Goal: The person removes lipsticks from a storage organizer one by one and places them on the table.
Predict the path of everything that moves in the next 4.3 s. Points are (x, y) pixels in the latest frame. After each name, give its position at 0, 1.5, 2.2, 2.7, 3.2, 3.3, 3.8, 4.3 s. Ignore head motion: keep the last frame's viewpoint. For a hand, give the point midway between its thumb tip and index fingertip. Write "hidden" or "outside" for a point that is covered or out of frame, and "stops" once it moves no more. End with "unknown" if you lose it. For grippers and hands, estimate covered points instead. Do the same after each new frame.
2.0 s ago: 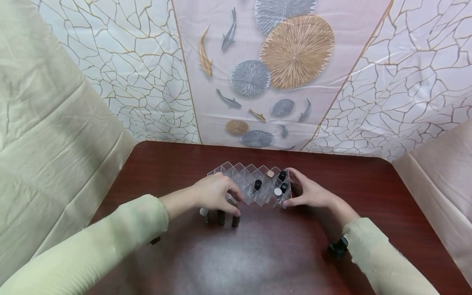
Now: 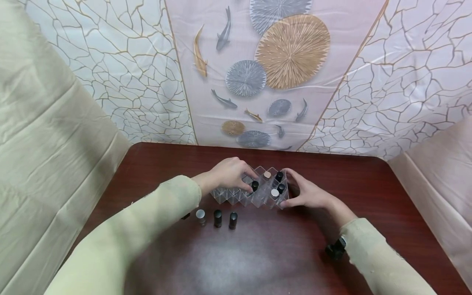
black lipstick: (254, 188) (255, 183) (253, 187) (250, 205) (250, 219) stops
left hand: (260, 185) (261, 180) (259, 183) (256, 201) (257, 215) (257, 217) stops

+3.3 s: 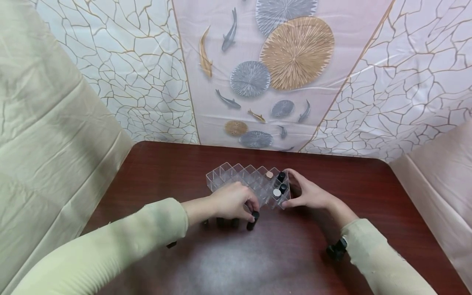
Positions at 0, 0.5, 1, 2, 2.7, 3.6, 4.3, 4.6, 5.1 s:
left hand: (260, 216) (259, 219) (258, 219) (240, 183) (223, 172) (221, 176) stops

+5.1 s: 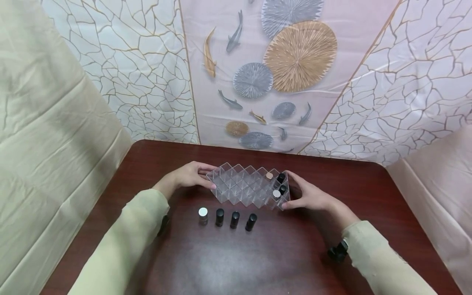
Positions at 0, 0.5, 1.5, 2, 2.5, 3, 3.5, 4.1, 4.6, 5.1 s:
square rose-gold lipstick: (268, 179) (268, 179) (268, 179) (268, 179) (268, 177) (269, 177) (270, 173) (271, 176) (270, 198) (269, 215)
right hand: (287, 186) (294, 178) (276, 170) (273, 174) (271, 175) (272, 173) (276, 166) (278, 169) (278, 191) (275, 209)

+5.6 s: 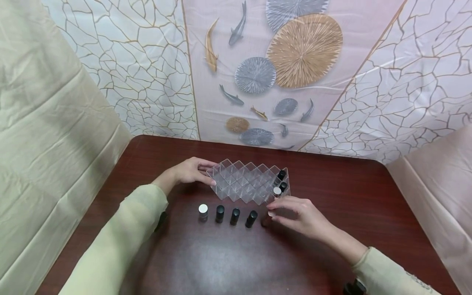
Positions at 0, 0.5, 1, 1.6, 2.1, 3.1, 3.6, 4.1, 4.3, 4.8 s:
right hand: (274, 213) (274, 215) (274, 217) (279, 202) (281, 181) (284, 167) stops

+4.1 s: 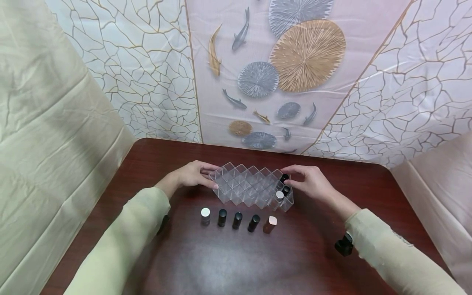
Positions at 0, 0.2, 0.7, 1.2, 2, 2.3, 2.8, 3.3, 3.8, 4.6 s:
black lipstick with gold band: (283, 179) (283, 179) (284, 177) (285, 175) (287, 175) (289, 179) (293, 190) (293, 207) (290, 219) (287, 228)
right hand: (287, 176) (287, 176) (289, 174) (292, 168) (295, 168) (297, 173) (300, 184) (299, 201) (297, 214) (293, 223)

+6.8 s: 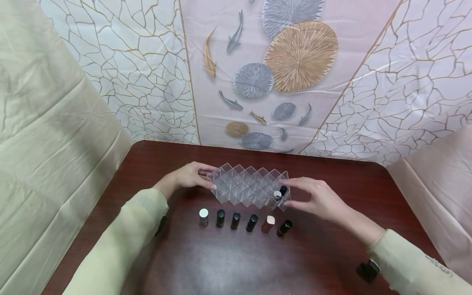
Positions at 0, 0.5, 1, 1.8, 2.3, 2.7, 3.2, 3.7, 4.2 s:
right hand: (287, 193) (282, 187) (282, 187) (280, 188) (280, 191) (280, 193) (280, 191) (283, 187) (291, 183)

